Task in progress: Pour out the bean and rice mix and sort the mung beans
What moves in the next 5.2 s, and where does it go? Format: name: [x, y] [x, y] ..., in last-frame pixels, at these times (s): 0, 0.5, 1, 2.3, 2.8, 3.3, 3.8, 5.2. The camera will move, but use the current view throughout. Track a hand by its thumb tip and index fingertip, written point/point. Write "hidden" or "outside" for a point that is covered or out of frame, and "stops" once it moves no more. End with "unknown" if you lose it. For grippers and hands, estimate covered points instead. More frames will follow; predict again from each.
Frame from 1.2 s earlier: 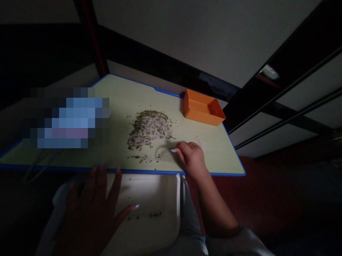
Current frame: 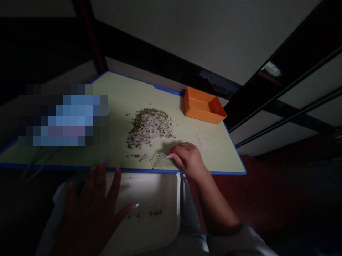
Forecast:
clear plastic protractor: [163, 160] [172, 145] [169, 147] [165, 157] [170, 153] [168, 154] [168, 154] [191, 153]
left hand: [139, 205]/[120, 171] [138, 203]/[119, 172] [136, 202]/[119, 172] [138, 202]/[120, 172] [137, 202]/[119, 172] [129, 197]/[120, 173] [139, 203]/[120, 172] [129, 197]/[119, 172]
right hand: [167, 155]/[170, 159] [180, 141]/[180, 148] [176, 143]/[177, 149] [171, 152]/[174, 159] [175, 147]/[178, 155] [175, 148]/[177, 156] [174, 148]/[176, 155] [198, 148]/[193, 145]

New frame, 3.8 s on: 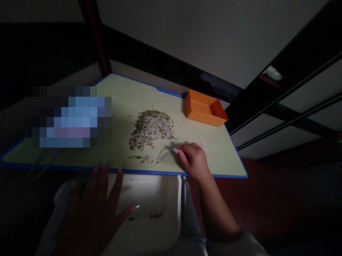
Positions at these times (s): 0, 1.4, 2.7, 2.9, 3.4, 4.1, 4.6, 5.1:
clear plastic protractor: [169, 156] [193, 155] [169, 162] [168, 163] [169, 164] [184, 151] [203, 145] [206, 166]
left hand: [140, 205]/[122, 173] [130, 198]/[121, 173] [132, 198]/[122, 172] [132, 198]/[122, 172] [130, 198]/[121, 174] [128, 198]/[121, 174] [132, 200]/[123, 174] [128, 196]/[121, 172]
right hand: [176, 150]/[177, 157] [200, 151]/[194, 147] [177, 160]/[172, 161] [174, 162]/[170, 161] [173, 158]/[169, 158] [188, 149]/[183, 145] [207, 142]/[202, 139] [212, 159]/[207, 163]

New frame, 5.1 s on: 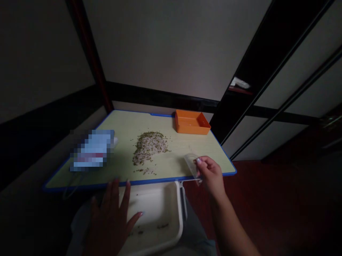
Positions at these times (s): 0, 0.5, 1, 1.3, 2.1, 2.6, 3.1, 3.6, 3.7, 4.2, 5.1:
clear plastic protractor: [193, 166] [167, 199] [161, 199] [163, 203] [151, 211] [155, 213] [153, 219] [166, 201] [165, 201] [160, 166] [162, 169]
left hand: [137, 207]/[129, 185] [136, 212]/[131, 189] [133, 226]/[133, 193] [131, 236]/[133, 198] [118, 191]/[115, 171] [132, 199]/[125, 176] [130, 208]/[121, 184] [127, 198]/[122, 177] [127, 198]/[122, 177] [127, 200]/[121, 178] [122, 202]/[120, 179]
right hand: [196, 160]/[195, 164] [173, 192]/[176, 202] [164, 192]/[170, 201] [166, 194]/[173, 205] [155, 203]/[163, 212] [159, 205]/[168, 214] [158, 207]/[163, 221] [171, 194]/[177, 205] [171, 194]/[177, 203] [166, 162]/[167, 165] [166, 165]/[163, 166]

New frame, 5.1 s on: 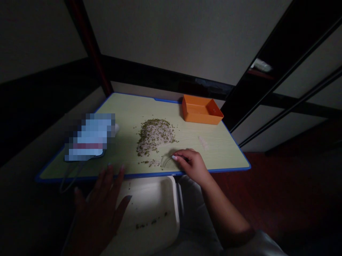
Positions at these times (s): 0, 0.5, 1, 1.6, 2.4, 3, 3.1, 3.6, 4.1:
left hand: [126, 195]/[122, 171] [138, 197]/[122, 170] [138, 196]/[122, 171] [137, 196]/[121, 171] [137, 196]/[121, 171] [137, 197]/[121, 172] [138, 200]/[121, 172] [137, 198]/[121, 172] [136, 196]/[121, 172]

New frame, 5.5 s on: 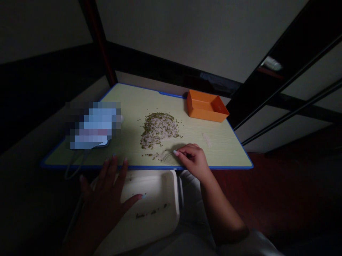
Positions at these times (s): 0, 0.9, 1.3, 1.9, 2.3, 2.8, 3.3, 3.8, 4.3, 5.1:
right hand: [175, 153]/[176, 158] [176, 151]/[175, 155] [178, 149]/[177, 154] [173, 150]/[174, 156] [173, 150]/[172, 152] [171, 151]/[171, 152] [171, 151]/[171, 152] [168, 153]/[168, 153] [168, 155]/[165, 151] [166, 154]/[166, 150]

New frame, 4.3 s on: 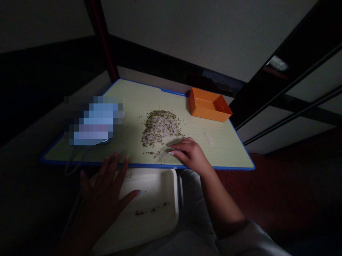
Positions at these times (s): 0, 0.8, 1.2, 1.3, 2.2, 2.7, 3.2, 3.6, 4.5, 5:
clear plastic protractor: [167, 155] [165, 152] [162, 153] [165, 151] [167, 154] [172, 153] [180, 153] [182, 151] [209, 140] [211, 141]
right hand: [169, 153]/[166, 150] [167, 152]/[167, 148] [168, 152]/[166, 150] [173, 148]/[172, 149] [176, 152]/[168, 149] [180, 151]/[175, 146] [186, 150]/[182, 147] [188, 148]/[185, 145] [213, 136]/[210, 132] [216, 136]/[213, 133]

